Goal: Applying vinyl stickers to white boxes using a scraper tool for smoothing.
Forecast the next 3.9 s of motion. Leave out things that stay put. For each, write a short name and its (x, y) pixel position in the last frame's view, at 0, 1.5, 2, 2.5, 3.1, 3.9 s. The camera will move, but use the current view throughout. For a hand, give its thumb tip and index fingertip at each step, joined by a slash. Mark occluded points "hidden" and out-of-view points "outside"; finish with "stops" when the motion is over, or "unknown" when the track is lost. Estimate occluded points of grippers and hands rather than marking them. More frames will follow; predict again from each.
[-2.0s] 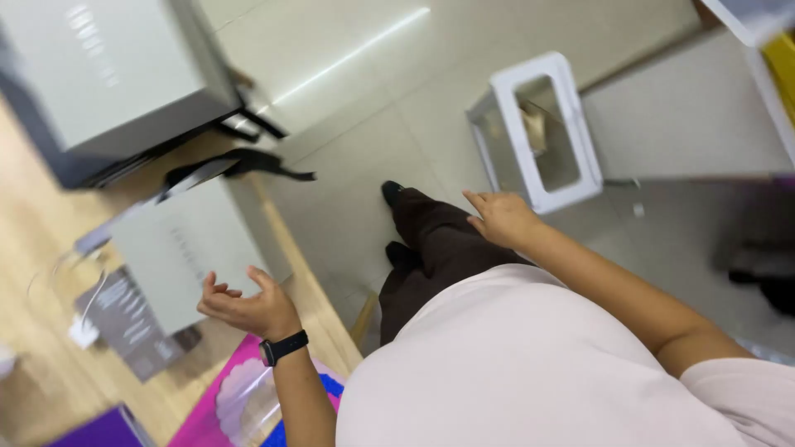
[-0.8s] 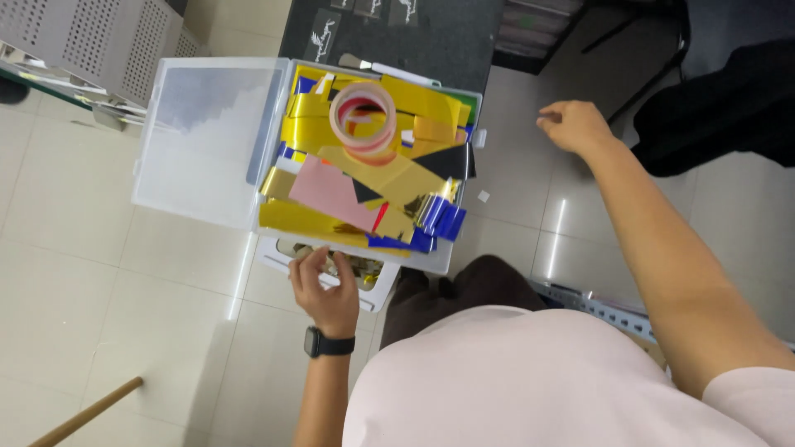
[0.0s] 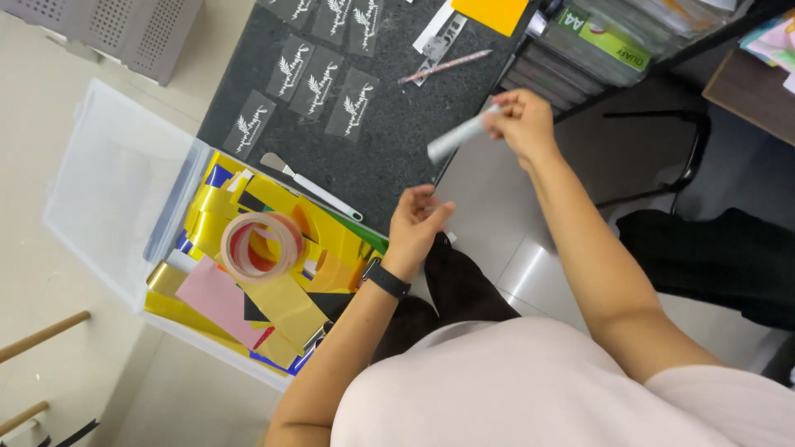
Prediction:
grey vinyl sticker strip: (460, 134) outside outside outside stops
pink patterned weeding pen: (447, 66) hidden outside outside (226, 440) (477, 402)
silver vinyl scrap: (440, 45) hidden outside outside (144, 393) hidden
left hand: (452, 205)/(433, 192) outside outside outside (142, 397)/(135, 388) (248, 304)/(250, 305)

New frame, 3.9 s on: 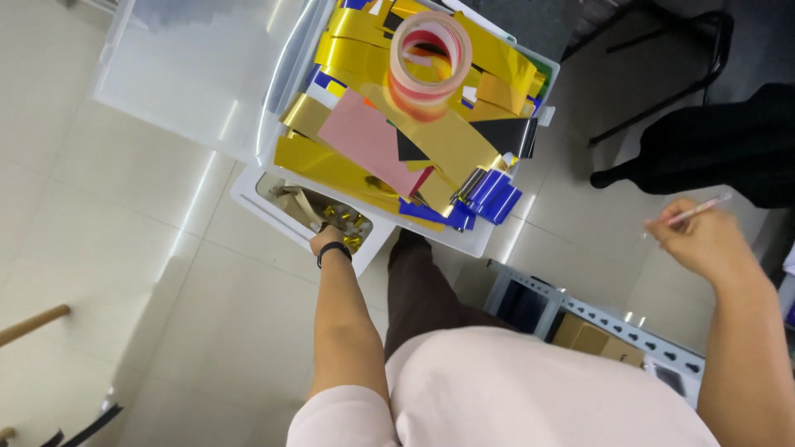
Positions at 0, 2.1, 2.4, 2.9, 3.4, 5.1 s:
pink patterned weeding pen: (691, 212) hidden outside outside outside hidden
orange scraper: hidden (224, 322) outside outside outside hidden
left hand: (330, 234)/(327, 238) outside outside outside outside outside
right hand: (647, 224)/(660, 237) (174, 336)/(160, 323) outside outside outside outside

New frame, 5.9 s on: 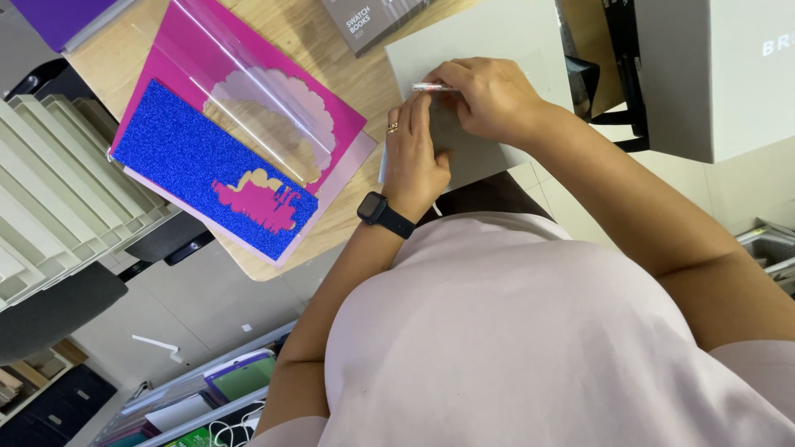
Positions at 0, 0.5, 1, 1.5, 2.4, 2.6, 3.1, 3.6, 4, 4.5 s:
pink patterned weeding pen: (432, 87) (465, 118) (505, 136) (546, 142) (642, 202) (618, 163) (571, 150) (586, 144) (639, 195) (574, 126)
clear transfer tape: hidden (470, 96) (501, 99) (525, 114) (599, 186) (583, 183) (537, 164) (542, 166) hidden hidden
left hand: (443, 153)/(430, 96) (447, 155)/(436, 94) (445, 157)/(458, 108) (447, 156)/(460, 105) (451, 157)/(433, 100) (428, 159)/(408, 115) (388, 198)/(379, 169) (381, 184)/(379, 168) (375, 163)/(374, 151) (454, 134)/(459, 107)
right hand: (465, 95)/(431, 84) (487, 113)/(459, 116) (530, 123)/(499, 131) (566, 131)/(544, 137) (614, 209)/(610, 211) (592, 174)/(597, 174) (549, 148)/(560, 155) (559, 153)/(592, 135) (632, 179)/(629, 162) (536, 101)/(543, 103)

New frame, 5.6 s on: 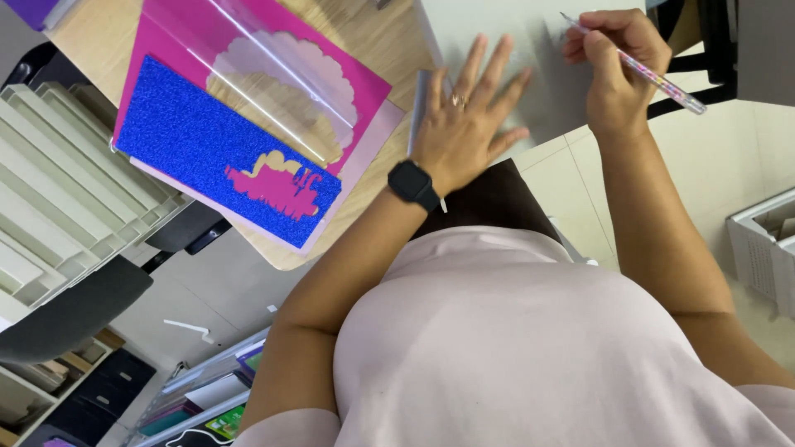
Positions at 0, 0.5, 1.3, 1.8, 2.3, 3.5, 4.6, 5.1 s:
grey vinyl sticker strip: (419, 106) (427, 80) (424, 124) hidden hidden (511, 108) (492, 113) (479, 111)
pink patterned weeding pen: (636, 65) (652, 69) (634, 62) (641, 62) (632, 68) (615, 113) (561, 169) (569, 160)
left hand: (527, 130)/(529, 69) (417, 140)/(425, 103) (405, 137)/(399, 119) (401, 139)/(440, 91) (398, 137)/(414, 130) (476, 138)/(472, 125) (473, 135)/(467, 120) (479, 135)/(464, 122)
right hand: (595, 34)/(583, 24) (602, 26)/(583, 32) (602, 23)/(580, 12) (607, 30)/(588, 18) (586, 35)/(584, 25) (553, 89)/(577, 74) (488, 137)/(498, 128) (487, 142)/(500, 127)

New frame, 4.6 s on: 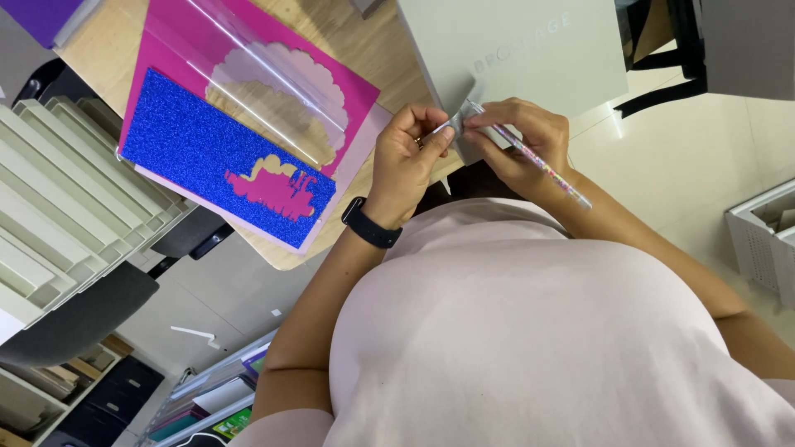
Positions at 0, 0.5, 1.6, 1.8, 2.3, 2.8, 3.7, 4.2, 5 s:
grey vinyl sticker strip: (466, 107) (453, 105) (458, 109) (472, 96) (458, 88) (447, 89) (380, 86) stops
pink patterned weeding pen: (532, 156) (541, 149) (543, 153) (556, 141) (575, 130) (574, 132) (504, 200) (567, 143) (555, 115)
left hand: (451, 129)/(446, 115) (457, 129)/(442, 116) (454, 137)/(451, 120) (448, 137)/(443, 119) (429, 130)/(422, 110) (421, 128)/(415, 115) (455, 134)/(455, 149) (472, 90)/(472, 42) (491, 93)/(505, 12)
right hand: (464, 130)/(471, 121) (464, 135)/(475, 120) (467, 128)/(480, 117) (477, 124)/(491, 111) (491, 118)/(511, 101) (492, 119)/(510, 104) (466, 159)/(461, 164) (536, 84)/(526, 75) (515, 74)/(526, 78)

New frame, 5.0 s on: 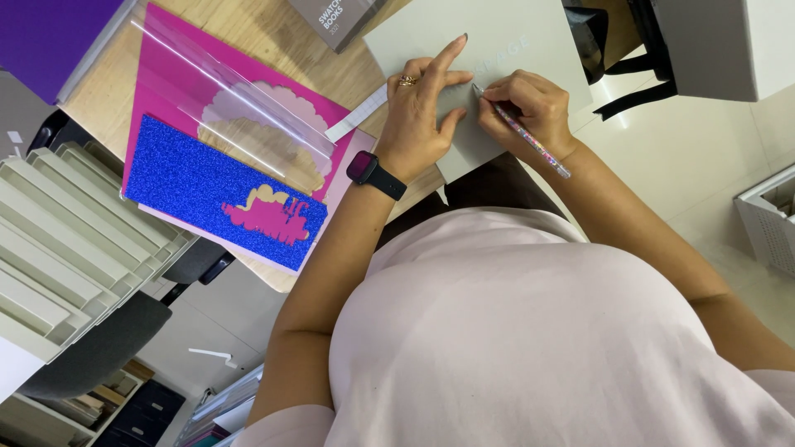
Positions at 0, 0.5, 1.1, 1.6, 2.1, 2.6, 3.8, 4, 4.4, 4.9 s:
pink patterned weeding pen: (523, 132) (524, 129) (528, 128) (534, 117) stops
left hand: (462, 114)/(461, 43) (460, 114)/(465, 45) (459, 116)/(463, 45) (459, 115)/(468, 46) (455, 114)/(475, 52) (457, 116)/(471, 49) (465, 98)/(458, 53) (471, 116)/(468, 50) (471, 122)/(471, 49) (469, 119)/(477, 51)

